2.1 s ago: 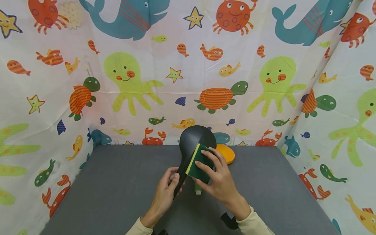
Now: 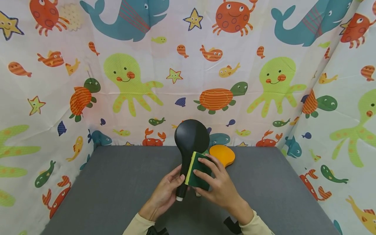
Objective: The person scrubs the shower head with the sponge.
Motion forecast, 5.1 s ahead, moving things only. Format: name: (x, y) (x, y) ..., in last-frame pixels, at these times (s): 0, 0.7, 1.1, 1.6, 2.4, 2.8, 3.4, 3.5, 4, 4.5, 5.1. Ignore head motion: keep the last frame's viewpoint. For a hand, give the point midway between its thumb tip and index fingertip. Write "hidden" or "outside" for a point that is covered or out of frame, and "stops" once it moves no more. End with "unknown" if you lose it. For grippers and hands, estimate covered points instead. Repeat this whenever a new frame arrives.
green and yellow sponge: (199, 171) (197, 172) (193, 181) (193, 181) (198, 168) (193, 177) (191, 183) (192, 182) (195, 174) (197, 171) (194, 177)
left hand: (188, 167) (187, 162) (185, 160) (185, 161) (188, 164) (186, 160) (184, 159) (184, 159) (187, 162) stops
right hand: (194, 179) (194, 181) (189, 190) (189, 189) (194, 176) (190, 186) (187, 192) (188, 191) (192, 183) (194, 179) (190, 187)

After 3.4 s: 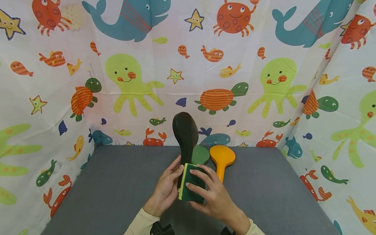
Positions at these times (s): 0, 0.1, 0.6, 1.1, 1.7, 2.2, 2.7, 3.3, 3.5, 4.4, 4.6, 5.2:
green and yellow sponge: (192, 183) (192, 182) (196, 174) (198, 170) (194, 177) (192, 183) (193, 181) (196, 173) (196, 173) (193, 185) (193, 185) (195, 178)
right hand: (188, 192) (188, 191) (192, 183) (194, 179) (191, 187) (188, 193) (189, 190) (192, 181) (192, 182) (189, 194) (188, 194) (191, 185)

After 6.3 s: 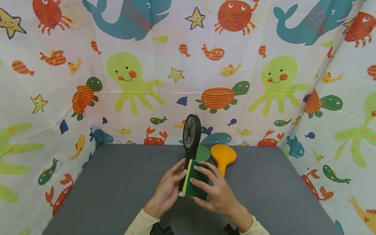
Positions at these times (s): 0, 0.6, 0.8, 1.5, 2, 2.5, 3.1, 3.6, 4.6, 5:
black shower head: (192, 142) (192, 143) (193, 144) (195, 146) (195, 145) (193, 143) (191, 143) (193, 145) (194, 150) (194, 153)
green and yellow sponge: (196, 179) (196, 178) (197, 174) (204, 163) (203, 166) (196, 179) (196, 180) (200, 171) (212, 159) (216, 157)
left hand: (188, 162) (188, 164) (189, 165) (192, 168) (191, 166) (188, 164) (189, 165) (191, 168) (191, 172) (188, 175)
right hand: (192, 187) (192, 186) (193, 182) (199, 170) (199, 174) (192, 187) (192, 188) (196, 179) (208, 167) (213, 164)

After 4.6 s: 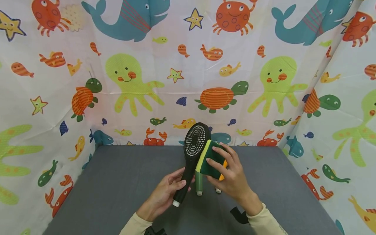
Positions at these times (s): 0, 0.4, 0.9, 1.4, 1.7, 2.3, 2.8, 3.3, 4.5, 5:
black shower head: (194, 150) (194, 153) (194, 152) (193, 154) (192, 156) (192, 163) stops
green and yellow sponge: (211, 159) (215, 157) (213, 161) (212, 164) (214, 163) (219, 161) (219, 160) (217, 162) (221, 159) (222, 157)
left hand: (190, 172) (187, 175) (186, 174) (185, 175) (183, 177) (180, 181) stops
right hand: (208, 167) (212, 164) (210, 169) (209, 172) (212, 170) (218, 166) (218, 165) (215, 167) (220, 163) (221, 162)

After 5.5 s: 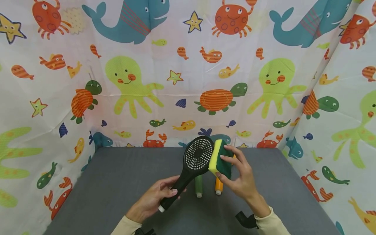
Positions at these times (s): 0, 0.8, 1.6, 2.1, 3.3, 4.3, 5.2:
black shower head: (194, 163) (194, 158) stops
green and yellow sponge: (220, 159) (214, 162) (215, 161) (217, 159) (213, 157) (209, 159) (210, 157)
right hand: (220, 164) (213, 168) (212, 166) (214, 164) (208, 162) (204, 164) (205, 163)

